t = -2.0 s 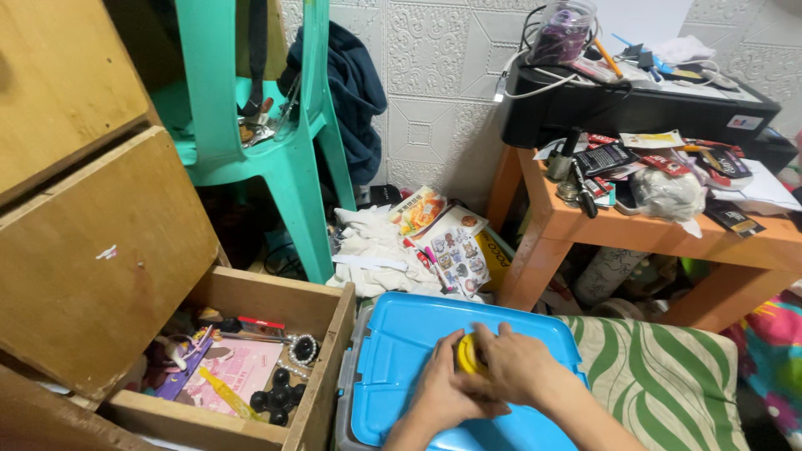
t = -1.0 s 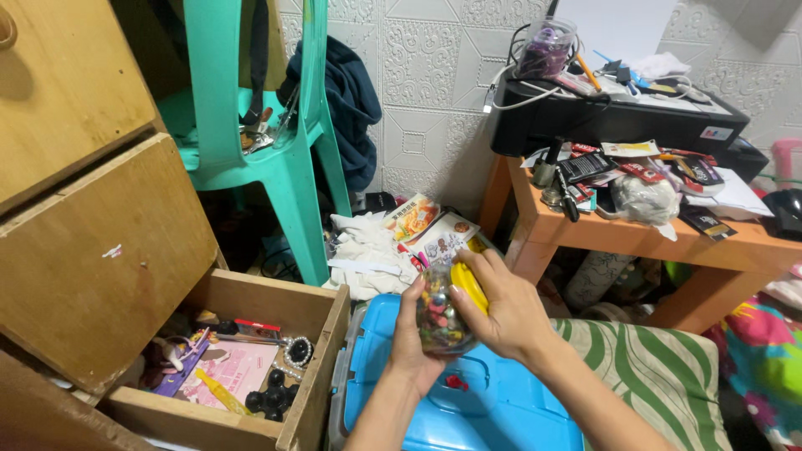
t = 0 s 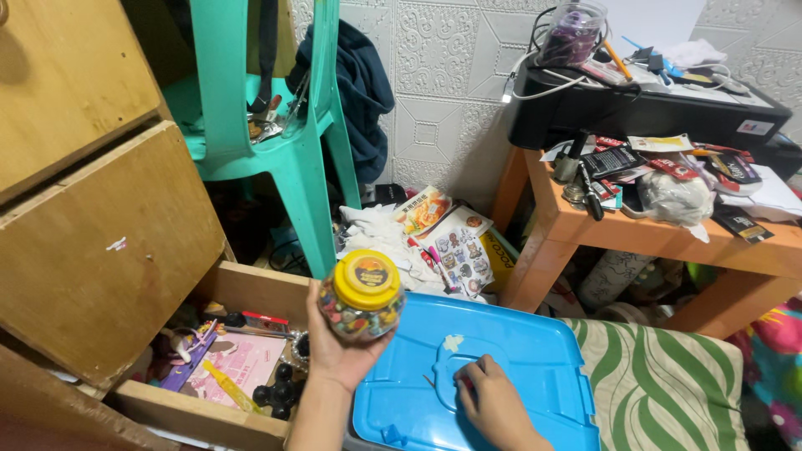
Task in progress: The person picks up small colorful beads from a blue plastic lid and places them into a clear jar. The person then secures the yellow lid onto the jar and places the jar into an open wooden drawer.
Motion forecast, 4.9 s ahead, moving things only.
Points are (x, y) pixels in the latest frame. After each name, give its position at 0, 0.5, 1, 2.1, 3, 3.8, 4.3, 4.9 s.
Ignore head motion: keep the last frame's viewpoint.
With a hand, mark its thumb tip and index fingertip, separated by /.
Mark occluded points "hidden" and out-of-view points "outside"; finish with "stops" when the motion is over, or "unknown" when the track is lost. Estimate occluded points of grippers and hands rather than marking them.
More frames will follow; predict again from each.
clear jar of colorful beads: (360, 313) (338, 260) (290, 291) (257, 301) (272, 325) (241, 361) (240, 360) (242, 352)
yellow jar lid: (367, 277) (344, 225) (315, 266) (275, 271) (281, 309) (240, 350) (243, 344) (244, 337)
left hand: (309, 282)/(361, 275) (296, 222)/(355, 228) (260, 239)/(312, 261) (225, 277)/(280, 280) (261, 410)/(262, 393) (241, 404)/(235, 384) (211, 348)/(190, 337) (204, 337)/(176, 333)
right hand: (461, 387)/(460, 376) (430, 383)/(434, 369) (437, 387)/(438, 375) (242, 303)/(269, 248) (261, 340)/(283, 287) (232, 380)/(247, 326) (241, 373)/(250, 316) (240, 365)/(252, 312)

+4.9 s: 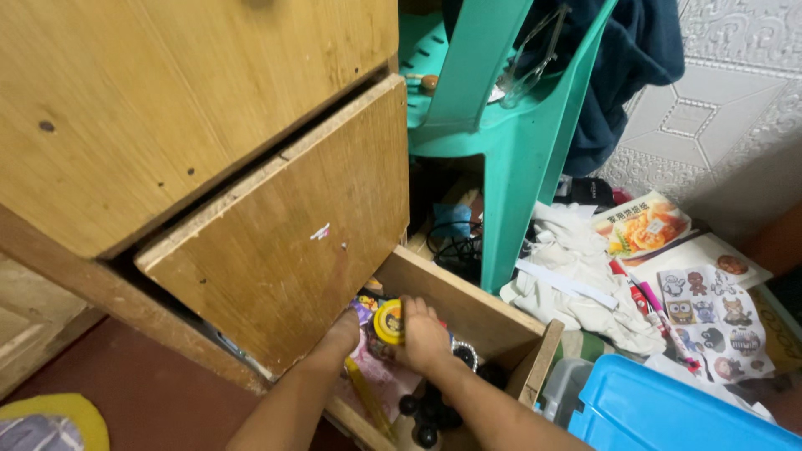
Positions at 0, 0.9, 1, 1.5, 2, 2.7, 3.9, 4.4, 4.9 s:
blue plastic box lid: (670, 413) (670, 413) (670, 413) (670, 413) (670, 413) (670, 413) (670, 413) (670, 413) outside
black knobbed massager: (429, 413) (429, 413) (429, 413) (420, 413) (372, 383) (355, 381) hidden hidden hidden
left hand: (351, 305)/(326, 290) (398, 347)/(392, 294) (396, 349)/(393, 293) (394, 343)/(389, 285) (400, 340)/(378, 284) (403, 343)/(384, 284) (362, 392)/(356, 382) (369, 354)/(369, 351) (540, 398)/(503, 374)
right hand: (384, 351)/(403, 295) (417, 343)/(414, 324) (427, 368)/(428, 353) (421, 410)/(432, 403) (384, 367)/(387, 344) (362, 368)/(366, 367) (398, 356)/(382, 309) outside/(651, 430) outside

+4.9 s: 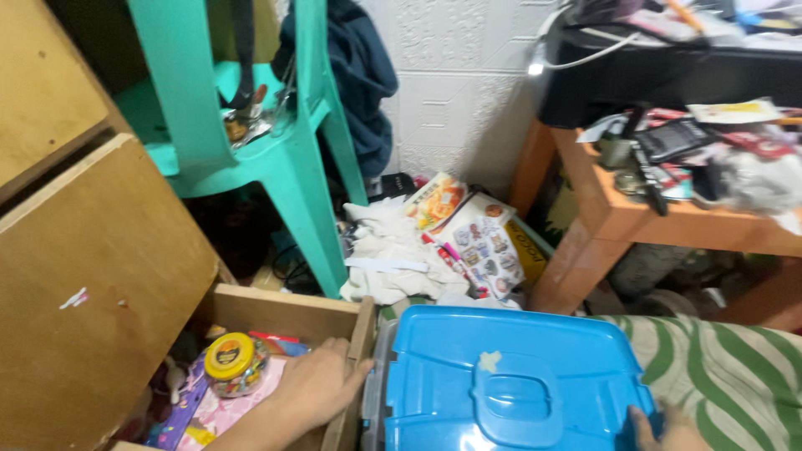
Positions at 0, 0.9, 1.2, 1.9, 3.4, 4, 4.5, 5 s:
blue plastic box lid: (514, 388) (727, 394) (731, 426) (741, 426) (726, 417) stops
white tissue sheets: hidden (529, 382) (529, 382) (529, 382) (493, 364) (500, 346) (500, 355) (491, 426)
left hand: (368, 363)/(341, 358) (446, 378)/(436, 316) (477, 382)/(474, 315) (461, 355)/(472, 319) (485, 356)/(492, 341) (467, 339)/(475, 333) (452, 349)/(467, 344) (444, 392)/(453, 406)
right hand: (627, 402)/(664, 393) outside outside (618, 387)/(630, 370) (524, 336)/(525, 318) (539, 343)/(533, 322) (544, 368)/(528, 354) (533, 393)/(507, 367)

